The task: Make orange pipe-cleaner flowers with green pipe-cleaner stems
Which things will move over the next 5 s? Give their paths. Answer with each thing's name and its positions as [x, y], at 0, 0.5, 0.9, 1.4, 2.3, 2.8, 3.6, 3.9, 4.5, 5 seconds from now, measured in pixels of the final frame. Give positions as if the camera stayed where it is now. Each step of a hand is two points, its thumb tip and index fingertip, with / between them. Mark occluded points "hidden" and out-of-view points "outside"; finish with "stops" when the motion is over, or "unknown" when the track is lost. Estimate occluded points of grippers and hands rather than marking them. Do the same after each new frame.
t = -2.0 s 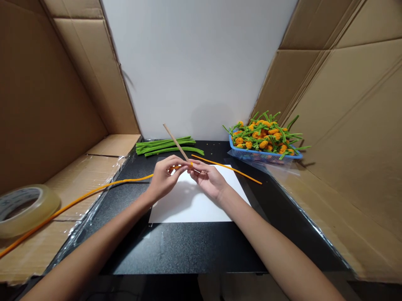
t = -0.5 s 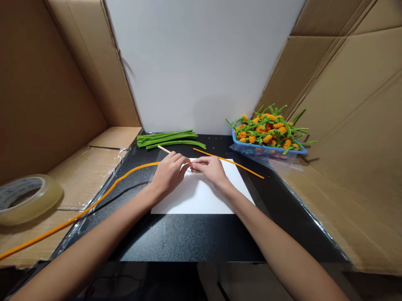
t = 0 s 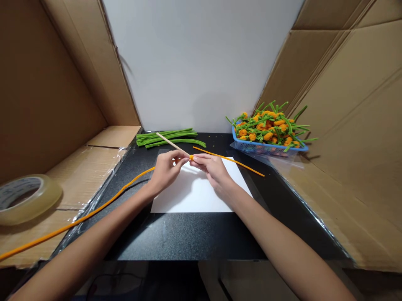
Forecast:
thin wooden stick: [177, 146] [172, 183] [183, 161] [176, 152] [171, 191] [158, 152] [173, 180] [186, 161] [172, 148] [173, 148]
long orange pipe cleaner: [108, 201] [106, 202] [109, 196] [108, 177] [108, 175] [120, 183] [91, 212] [118, 182] [117, 174] [121, 165]
left hand: [190, 158]/[190, 159] [188, 172]/[187, 173] [187, 160]/[186, 160] [188, 160]/[189, 160] [187, 177]/[184, 176] [186, 156]/[187, 158] [186, 167]/[183, 169] [184, 157]/[183, 160] stops
right hand: [192, 159]/[193, 156] [193, 174]/[190, 174] [194, 164]/[186, 165] [194, 162]/[188, 164] [192, 175]/[186, 179] [196, 158]/[189, 161] [197, 169]/[191, 171] [197, 160]/[189, 161] [190, 160]/[185, 160] [190, 155]/[189, 159]

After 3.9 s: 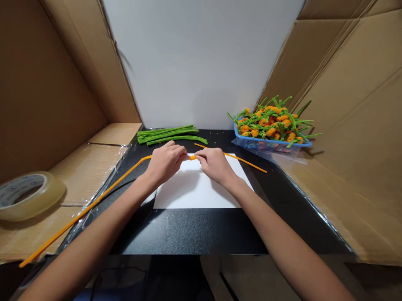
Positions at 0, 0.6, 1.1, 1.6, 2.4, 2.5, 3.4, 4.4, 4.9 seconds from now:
thin wooden stick: [188, 157] [173, 144] [174, 144] [177, 139] [172, 185] [176, 186] [178, 144] [187, 154] [182, 140]
long orange pipe cleaner: [121, 179] [119, 170] [123, 161] [128, 174] [120, 186] [119, 187] [137, 185] [134, 173] [140, 182]
left hand: [186, 153]/[185, 157] [184, 152]/[184, 154] [186, 152]/[186, 157] [191, 152]/[187, 150] [189, 174]/[188, 174] [188, 173]/[188, 173] [192, 156]/[192, 155] [188, 153]/[187, 155] [191, 153]/[190, 155]
right hand: [199, 156]/[191, 157] [192, 156]/[187, 157] [192, 152]/[191, 155] [195, 152]/[195, 149] [192, 170]/[189, 172] [193, 172]/[190, 174] [200, 149]/[199, 149] [198, 149]/[193, 154] [200, 148]/[200, 148]

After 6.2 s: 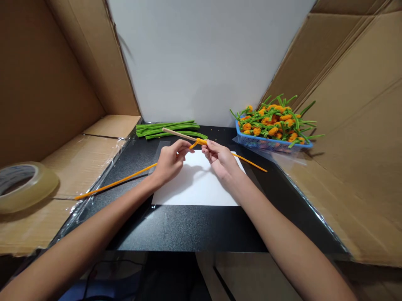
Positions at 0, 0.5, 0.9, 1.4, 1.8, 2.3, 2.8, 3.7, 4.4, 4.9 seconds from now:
thin wooden stick: [185, 136] [186, 162] [188, 144] [179, 157] [184, 165] [183, 145] [185, 154] [181, 143] [180, 139] [180, 139]
long orange pipe cleaner: [148, 169] [143, 161] [195, 146] [195, 152] [195, 157] [196, 144] [198, 152] [193, 150] [191, 148] [190, 149]
left hand: [189, 150]/[191, 148] [189, 153]/[188, 156] [196, 154]/[197, 158] [194, 160]/[194, 166] [184, 155]/[189, 159] [193, 152]/[191, 155] [194, 155]/[191, 154] [192, 149]/[191, 147] [187, 144]/[185, 153] [188, 143]/[187, 147]
right hand: [205, 142]/[205, 141] [203, 149]/[200, 152] [212, 136]/[209, 137] [198, 149]/[198, 148] [201, 150]/[200, 152] [206, 139]/[203, 140] [201, 149]/[200, 150] [198, 148]/[198, 159] [195, 146]/[203, 160] [195, 148]/[203, 162]

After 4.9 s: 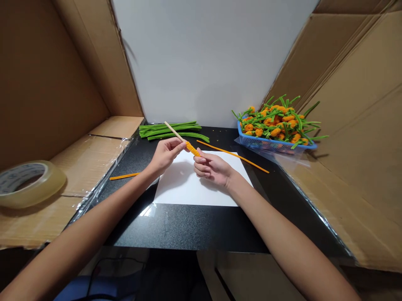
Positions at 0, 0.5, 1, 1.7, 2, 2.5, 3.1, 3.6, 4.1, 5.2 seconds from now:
left hand: [189, 143]/[188, 147] [190, 143]/[189, 147] [187, 143]/[192, 142] [189, 140]/[186, 147] [191, 141]/[188, 148] [187, 148]/[188, 148] [189, 144]/[188, 151] [185, 137]/[184, 141] [186, 135]/[182, 146] [186, 140]/[185, 138]
right hand: [196, 148]/[204, 162] [190, 150]/[194, 169] [197, 147]/[210, 166] [188, 156]/[190, 147] [192, 153]/[189, 155] [190, 153]/[189, 161] [190, 152]/[187, 162] [195, 144]/[191, 149] [193, 155]/[192, 155] [200, 140]/[202, 157]

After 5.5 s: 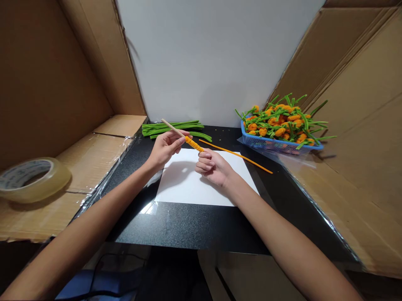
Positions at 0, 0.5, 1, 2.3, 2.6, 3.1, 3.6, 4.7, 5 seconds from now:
left hand: [189, 139]/[189, 136] [185, 136]/[182, 141] [188, 136]/[186, 140] [187, 137]/[184, 140] [189, 138]/[184, 143] [185, 134]/[184, 136] [187, 137]/[185, 142] [183, 137]/[185, 137] [185, 136]/[182, 140]
right hand: [201, 148]/[211, 157] [192, 153]/[195, 141] [198, 148]/[195, 148] [196, 145]/[189, 154] [190, 151]/[190, 162] [193, 146]/[188, 153] [194, 151]/[196, 151] [193, 151]/[192, 158] [188, 155]/[189, 151]

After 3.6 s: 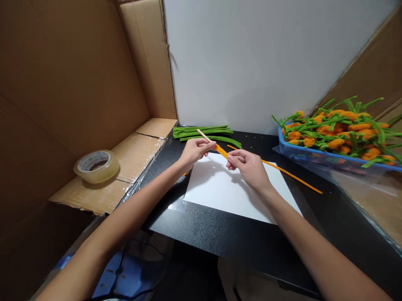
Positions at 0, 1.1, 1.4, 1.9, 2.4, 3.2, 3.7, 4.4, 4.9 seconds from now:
thin wooden stick: [210, 140] [211, 140] [208, 141] [206, 142] [206, 141] [208, 143] [209, 141] [209, 146] [208, 166]
long orange pipe cleaner: [222, 152] [222, 154] [220, 153] [217, 153] [218, 152] [223, 151] [224, 149] [223, 155] [225, 170]
left hand: [220, 142]/[216, 146] [217, 142]/[217, 142] [218, 141]/[214, 144] [216, 140]/[210, 147] [217, 139]/[210, 146] [214, 146]/[214, 145] [217, 141]/[214, 148] [213, 151]/[213, 147] [210, 165]/[214, 159]
right hand: [226, 156]/[228, 156] [226, 157]/[224, 164] [219, 159]/[220, 155] [225, 162]/[218, 158] [225, 159]/[224, 156] [234, 155]/[232, 151] [230, 154]/[229, 158] [229, 161]/[232, 165] [233, 170]/[243, 178]

